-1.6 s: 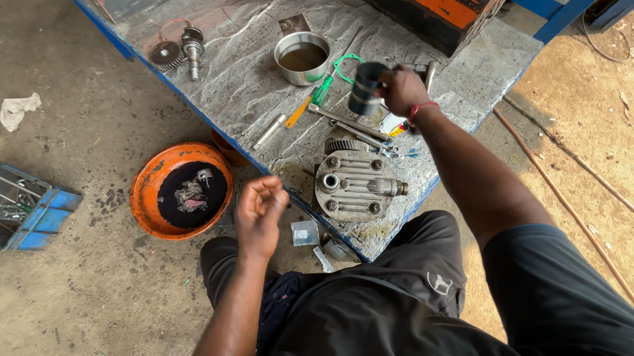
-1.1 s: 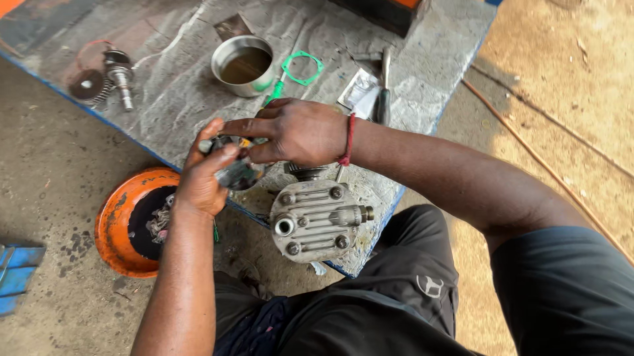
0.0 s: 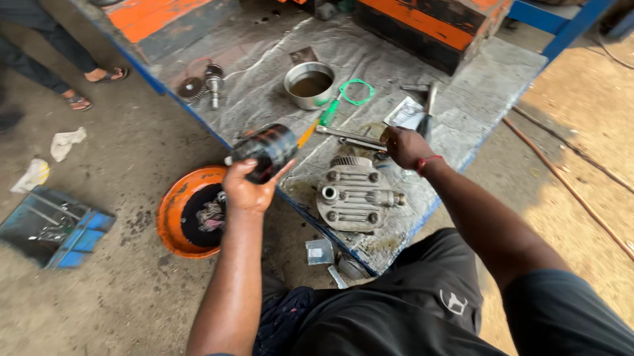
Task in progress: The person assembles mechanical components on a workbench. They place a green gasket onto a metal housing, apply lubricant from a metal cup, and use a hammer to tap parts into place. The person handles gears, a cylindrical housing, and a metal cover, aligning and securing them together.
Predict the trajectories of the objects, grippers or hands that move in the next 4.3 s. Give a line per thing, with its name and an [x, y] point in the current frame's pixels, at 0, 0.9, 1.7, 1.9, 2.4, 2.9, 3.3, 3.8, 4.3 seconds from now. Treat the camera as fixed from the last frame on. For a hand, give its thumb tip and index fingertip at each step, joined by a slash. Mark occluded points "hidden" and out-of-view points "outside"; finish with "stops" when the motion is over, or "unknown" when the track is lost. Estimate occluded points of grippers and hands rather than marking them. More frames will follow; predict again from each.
black banded piston ring compressor: [263, 153] [293, 183] [308, 159] [291, 155] [284, 194] [271, 198] [248, 183] [175, 191] [253, 195]
L-shaped metal key: [371, 146] [340, 120] [320, 117] [308, 115] [282, 175] [270, 208] [252, 169] [286, 125] [293, 182]
left hand: [252, 166]/[254, 137] [279, 154]/[281, 140] [280, 141]/[290, 142] [264, 138]/[274, 136] [252, 144]/[280, 148] [245, 165]/[254, 163] [208, 174]/[228, 162] [214, 175]/[198, 154] [242, 153]/[239, 166]
right hand: [389, 143]/[387, 140] [349, 127]/[343, 130] [333, 133]/[334, 119] [331, 114]/[327, 108] [307, 194]/[289, 171] [303, 195]/[286, 184] [270, 176]/[280, 149] [305, 126]/[293, 146] [377, 161]/[379, 154]

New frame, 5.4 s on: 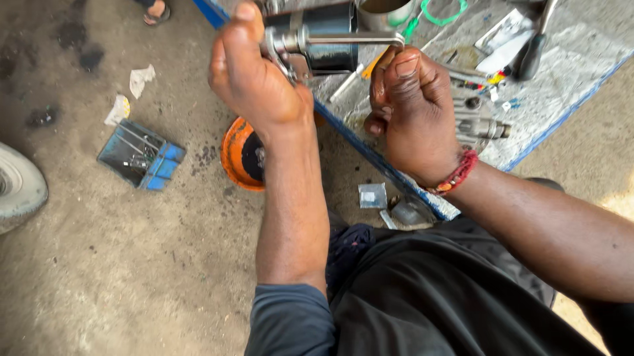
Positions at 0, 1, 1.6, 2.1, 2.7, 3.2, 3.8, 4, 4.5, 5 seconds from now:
black banded piston ring compressor: [315, 42] hidden [365, 23] [386, 34] [372, 22] stops
L-shaped metal key: [359, 39] [567, 8] [575, 39] [582, 73] outside outside [326, 48] stops
left hand: [240, 23]/[256, 42] [378, 102]/[361, 105] [358, 14]/[353, 23] [375, 25]/[371, 26] [266, 115]/[266, 112] [227, 159]/[229, 158] [310, 134]/[317, 128] [346, 129]/[354, 126] [362, 141]/[368, 135] [369, 141]/[374, 136]
right hand: [405, 67]/[390, 104] [599, 67]/[579, 87] [564, 107]/[543, 119] [580, 134]/[556, 144] [415, 20]/[408, 23] outside [539, 128]/[533, 132] [524, 143]/[523, 149] [494, 143]/[491, 127] [491, 146]/[485, 142]

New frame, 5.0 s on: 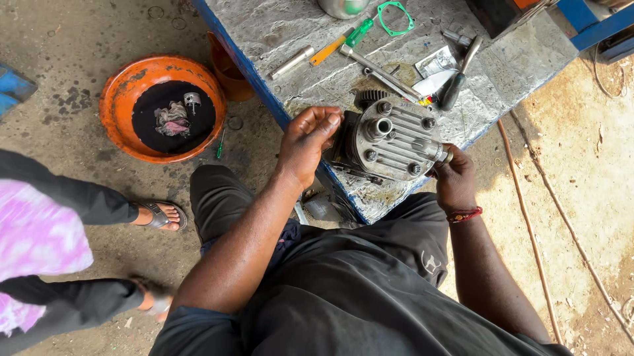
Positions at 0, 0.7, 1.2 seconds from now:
left hand: [334, 118]/[339, 113] [345, 135]/[344, 125] [342, 140]/[342, 131]
right hand: [432, 155]/[429, 150] [395, 130]/[394, 120] [387, 129]/[388, 122]

